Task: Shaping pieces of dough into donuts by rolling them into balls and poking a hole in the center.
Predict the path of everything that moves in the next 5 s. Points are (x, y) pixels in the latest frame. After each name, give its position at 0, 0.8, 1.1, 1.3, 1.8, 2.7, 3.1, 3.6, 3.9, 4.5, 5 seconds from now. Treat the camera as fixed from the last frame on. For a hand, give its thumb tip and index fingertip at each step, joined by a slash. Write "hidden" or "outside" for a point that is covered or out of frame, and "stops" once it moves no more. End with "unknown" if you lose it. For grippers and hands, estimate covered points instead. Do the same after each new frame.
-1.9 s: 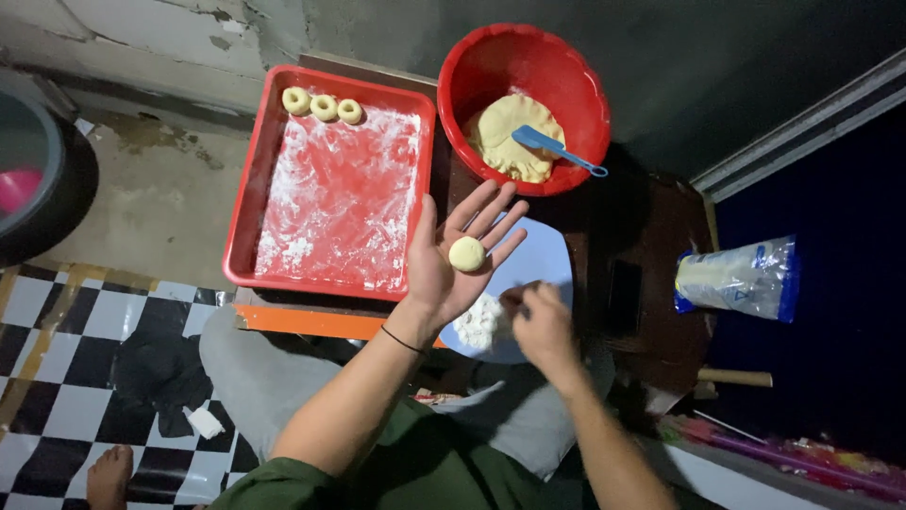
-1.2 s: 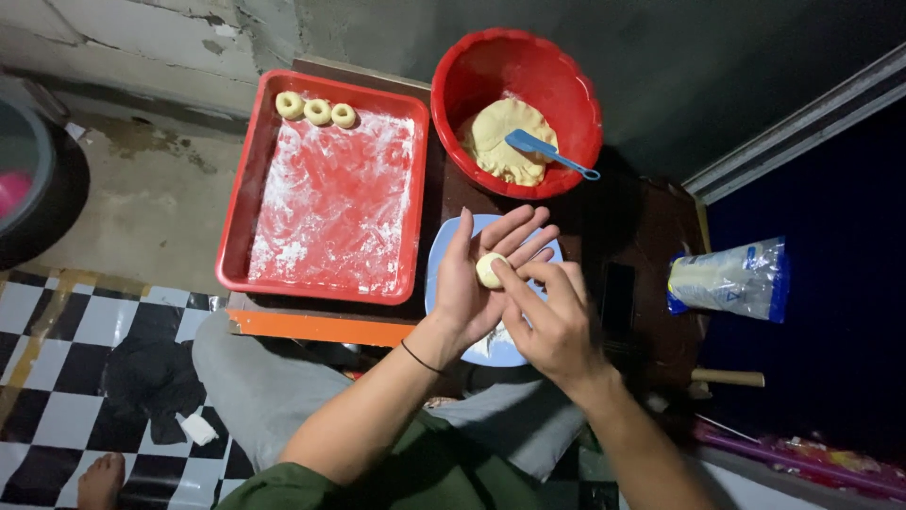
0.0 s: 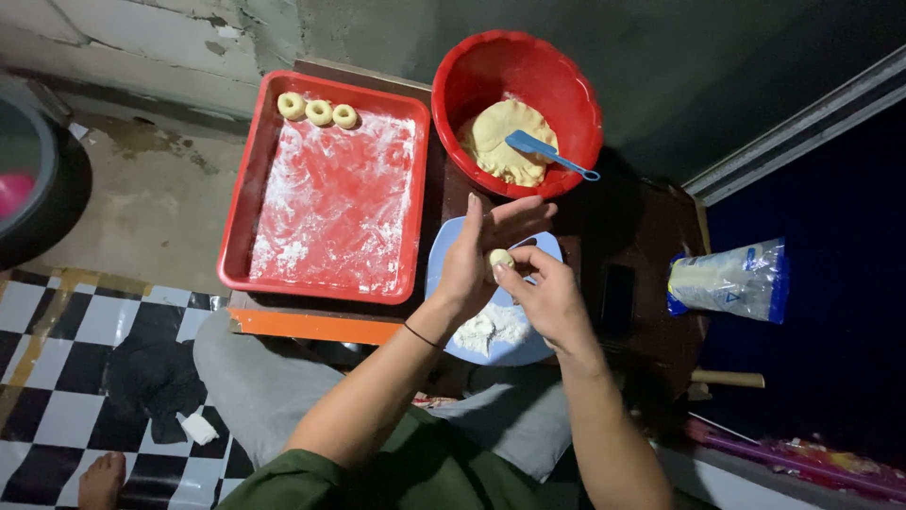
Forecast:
small pale dough piece (donut): (500, 261) (510, 246) (516, 246) (517, 242) (527, 239) (526, 245) (530, 243) (533, 244) (534, 243) (517, 244) (512, 245)
left hand: (470, 191)/(541, 192) (459, 196)/(518, 198) (463, 194)/(519, 198) (466, 193)/(521, 197) (471, 190)/(526, 199) (481, 188)/(534, 194) (485, 189)/(537, 195) (492, 185)/(544, 195) (493, 181)/(549, 191) (504, 194)/(553, 206) (496, 198)/(540, 220)
right hand: (496, 270)/(501, 263) (505, 249)/(505, 245) (507, 243)/(511, 242) (511, 246)/(514, 240) (522, 245)/(528, 237) (521, 248)/(528, 242) (524, 244)/(527, 240) (528, 247)/(533, 241) (527, 246)/(532, 242) (506, 252)/(522, 232) (525, 267)/(509, 246)

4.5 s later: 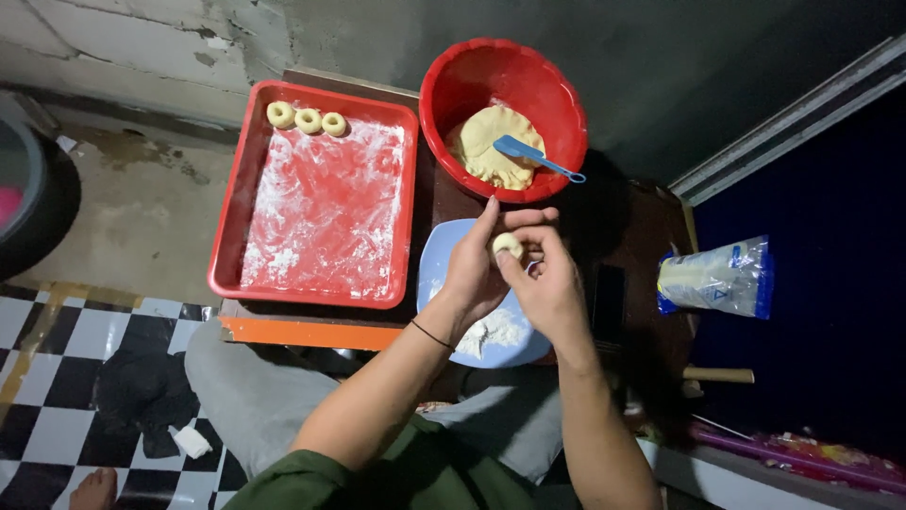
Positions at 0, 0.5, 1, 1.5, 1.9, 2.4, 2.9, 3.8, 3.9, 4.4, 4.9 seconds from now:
small pale dough piece (donut): (507, 248) (501, 249) (492, 249) (473, 244) (471, 251) (473, 250) (473, 251) (487, 259) (489, 260) (497, 265) (500, 257)
left hand: (492, 199)/(541, 210) (485, 203)/(528, 224) (480, 196)/(522, 225) (449, 189)/(490, 224) (443, 196)/(496, 213) (448, 197)/(498, 214) (450, 202)/(497, 213) (479, 212)/(515, 243) (477, 212)/(511, 244) (481, 209)/(526, 245) (518, 255)/(521, 236)
right hand: (496, 256)/(511, 237) (514, 270)/(497, 250) (500, 280)/(499, 242) (511, 285)/(502, 281) (463, 327)/(470, 318) (497, 313)/(505, 311) (493, 311)/(499, 307) (489, 305)/(491, 255) (489, 303)/(486, 258) (483, 287)/(493, 268) (513, 275)/(508, 263)

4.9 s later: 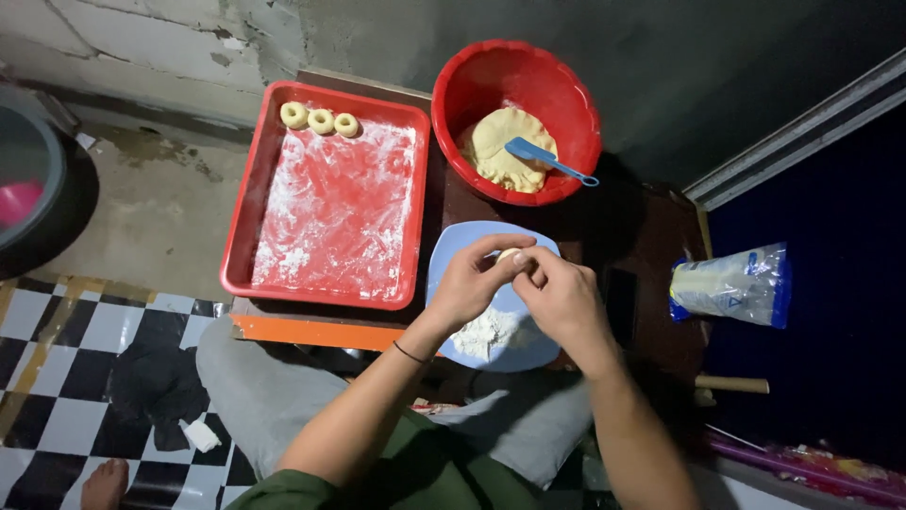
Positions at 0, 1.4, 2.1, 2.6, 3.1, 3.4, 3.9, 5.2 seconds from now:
small pale dough piece (donut): (510, 258) (506, 254) hidden hidden (500, 251) (495, 256) (484, 254) (498, 255)
left hand: (527, 256)/(530, 237) (486, 222)/(508, 239) (496, 223)/(514, 238) (486, 215)/(500, 246) (489, 217)/(511, 239) (489, 212)/(507, 228) (457, 203)/(499, 200) (496, 228)/(504, 213)
right hand: (522, 276)/(518, 264) (498, 287)/(492, 250) (504, 291)/(498, 246) (501, 291)/(501, 255) (497, 308)/(497, 242) (498, 305)/(489, 266) (501, 307)/(487, 263) (492, 301)/(485, 269)

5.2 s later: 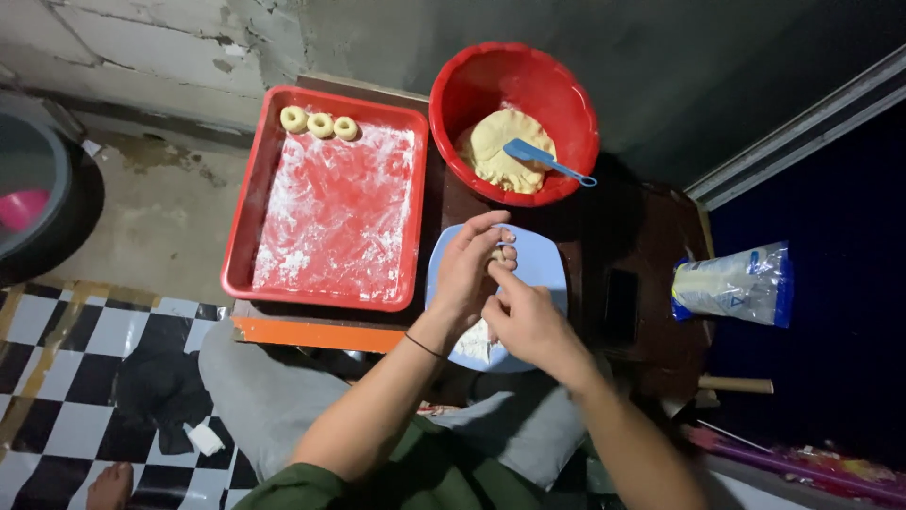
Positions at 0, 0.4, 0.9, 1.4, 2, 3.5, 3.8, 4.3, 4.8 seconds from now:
left hand: (493, 230)/(501, 214) (490, 223)/(507, 231) (494, 230)/(493, 213) (492, 229)/(492, 216) (492, 227)/(516, 224) (500, 256)/(496, 224) (489, 243)/(497, 232) (488, 246)/(490, 241) (494, 249)/(490, 242)
right hand: (490, 302)/(483, 271) (497, 295)/(489, 273) (489, 309)/(486, 269) (490, 321)/(482, 267) (500, 269)/(507, 251) (509, 257)/(512, 231) (508, 259)/(510, 241) stops

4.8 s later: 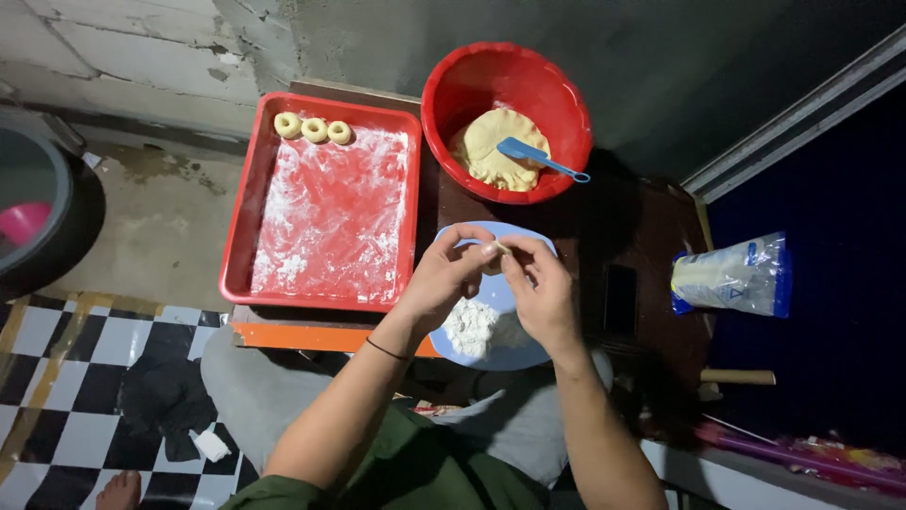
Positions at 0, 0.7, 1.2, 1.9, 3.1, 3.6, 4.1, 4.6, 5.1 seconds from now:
left hand: (490, 246)/(487, 239) (505, 259)/(494, 240) (491, 248)/(490, 241) (480, 218)/(506, 219) (484, 223)/(499, 236) (487, 225)/(515, 223) (497, 254)/(493, 254) (499, 256)/(490, 233) (490, 240)/(495, 241)
right hand: (506, 257)/(503, 240) (508, 253)/(500, 237) (511, 253)/(509, 232) (493, 276)/(492, 246) (492, 296)/(485, 274) (496, 267)/(499, 248) (500, 262)/(503, 243) (501, 270)/(497, 238) (512, 256)/(509, 240)

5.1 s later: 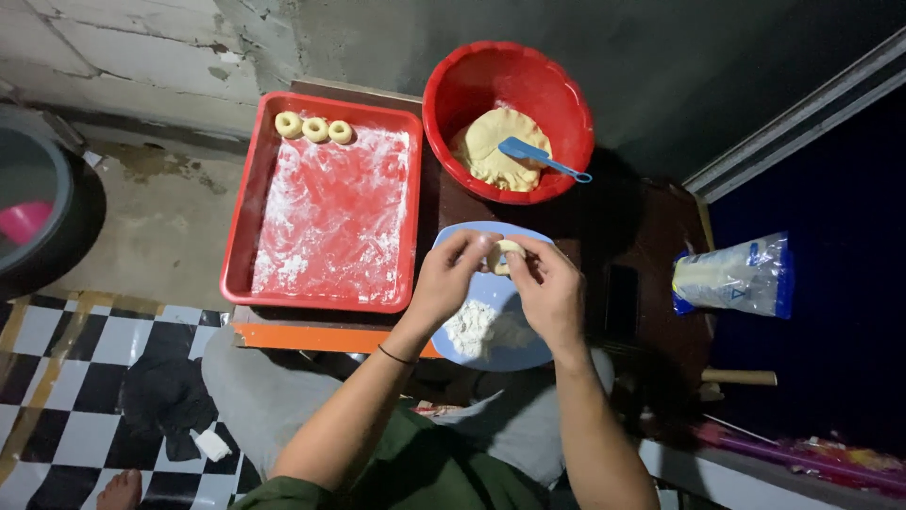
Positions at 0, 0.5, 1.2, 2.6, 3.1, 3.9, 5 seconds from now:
small pale dough piece (donut): (508, 256) (492, 253) (483, 258) (504, 262) (492, 264) (501, 254) (504, 260)
left hand: (491, 240)/(496, 241) (478, 222)/(507, 234) (474, 221)/(491, 247) (502, 269)/(501, 261) (495, 265)/(492, 259) (500, 265)/(497, 237) (504, 265)/(500, 232)
right hand: (513, 255)/(510, 240) (490, 283)/(489, 260) (498, 294)/(481, 265) (504, 268)/(511, 245) (493, 270)/(493, 249) (508, 257)/(509, 241) (506, 269)/(508, 250)

